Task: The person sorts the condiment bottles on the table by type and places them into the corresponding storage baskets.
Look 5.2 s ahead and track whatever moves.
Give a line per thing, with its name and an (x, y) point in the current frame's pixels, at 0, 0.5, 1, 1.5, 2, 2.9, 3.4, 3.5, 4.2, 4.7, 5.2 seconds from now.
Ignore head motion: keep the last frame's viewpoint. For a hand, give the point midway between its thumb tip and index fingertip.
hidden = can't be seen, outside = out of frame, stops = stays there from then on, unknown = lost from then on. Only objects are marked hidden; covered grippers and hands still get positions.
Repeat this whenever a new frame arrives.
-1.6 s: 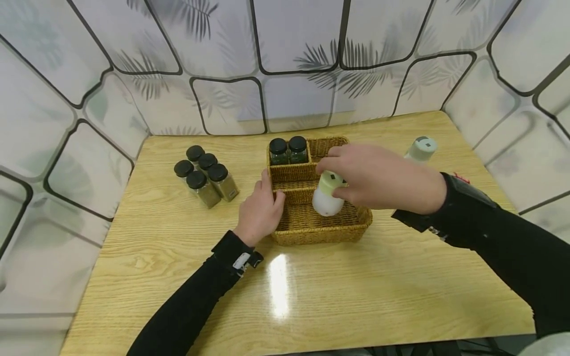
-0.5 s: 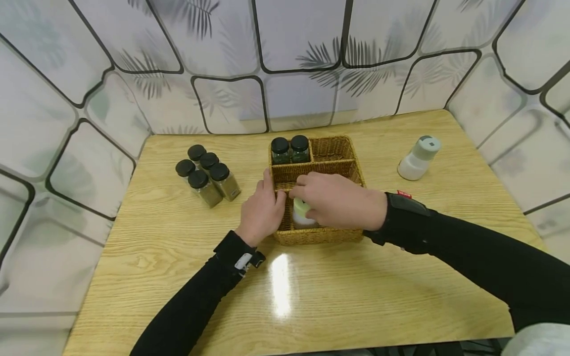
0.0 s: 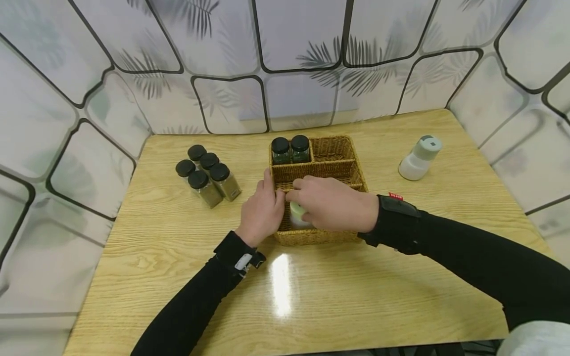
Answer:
white shaker with pale blue cap: (420, 158) (420, 158) (420, 158) (420, 158) (420, 158) (421, 160) (419, 160) (420, 160) (420, 161) (420, 164) (407, 170)
right hand: (295, 211) (293, 211) (292, 208) (304, 203) (355, 169) (415, 150) (418, 146) (417, 147) (416, 149) (418, 151) (401, 160)

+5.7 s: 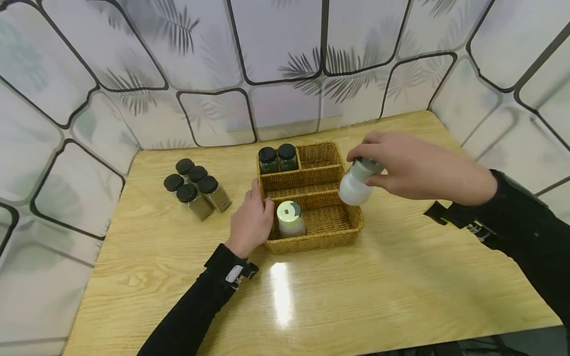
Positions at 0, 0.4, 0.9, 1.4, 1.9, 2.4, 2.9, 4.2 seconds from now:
white shaker with pale blue cap: (359, 182) (343, 196) (334, 211) (331, 216) (332, 214) (331, 215) (331, 213) (332, 210)
right hand: (358, 175) (341, 187) (330, 202) (327, 207) (327, 208) (325, 209) (323, 206) (331, 205)

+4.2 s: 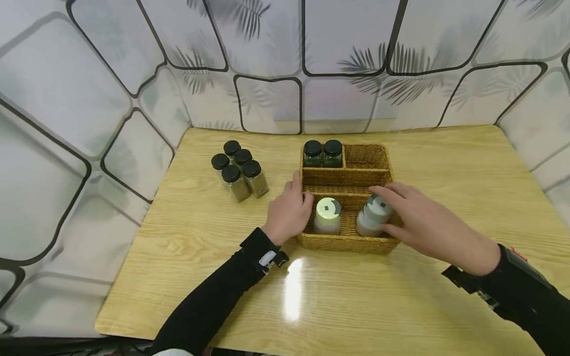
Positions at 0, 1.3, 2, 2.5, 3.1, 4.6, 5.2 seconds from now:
left hand: (303, 179) (303, 180) (303, 180) (303, 180) (304, 179) (279, 173) (241, 167)
right hand: (375, 210) (403, 200) (397, 192) (392, 186) stops

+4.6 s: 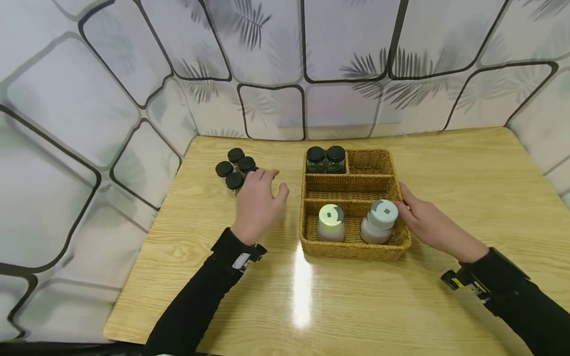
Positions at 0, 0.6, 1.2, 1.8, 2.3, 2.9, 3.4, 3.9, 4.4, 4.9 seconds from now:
square spice jar with black lid: (234, 184) (240, 185) (243, 190) (243, 190) (244, 192) (245, 185) (271, 170) (325, 163) (357, 162) (377, 166)
left hand: (281, 179) (244, 174) (238, 179) (238, 179) (240, 182) (242, 172) (268, 155) (324, 148) (358, 146) (379, 153)

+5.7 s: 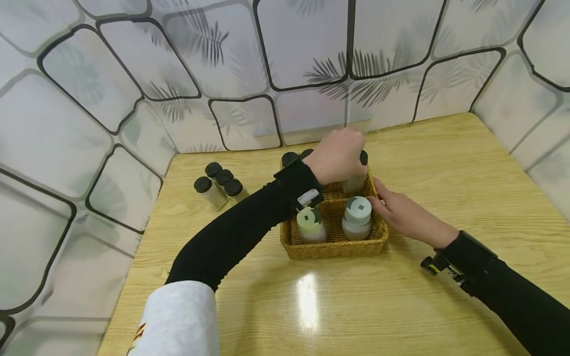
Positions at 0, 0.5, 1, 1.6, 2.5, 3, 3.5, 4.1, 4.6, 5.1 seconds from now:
left hand: (359, 163) (362, 171) (362, 179) (361, 181) (360, 179) (363, 174) (347, 156) (308, 150) (269, 155) (253, 164)

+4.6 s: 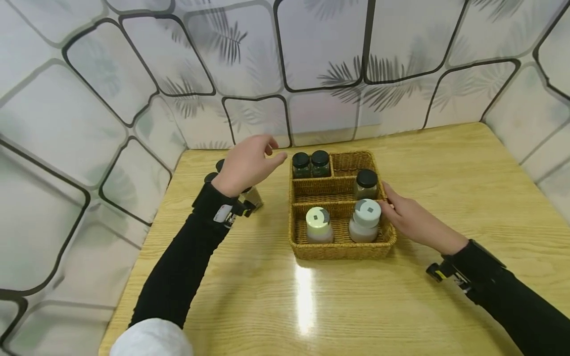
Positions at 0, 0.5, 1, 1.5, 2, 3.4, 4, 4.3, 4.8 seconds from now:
square jar of brown spice with black lid: (253, 198) (253, 198) (253, 198) (249, 194) (250, 194) (251, 184) (264, 171) (282, 165) (316, 166)
left hand: (283, 154) (266, 162) (255, 177) (252, 181) (252, 184) (253, 175) (268, 160) (287, 154) (321, 156)

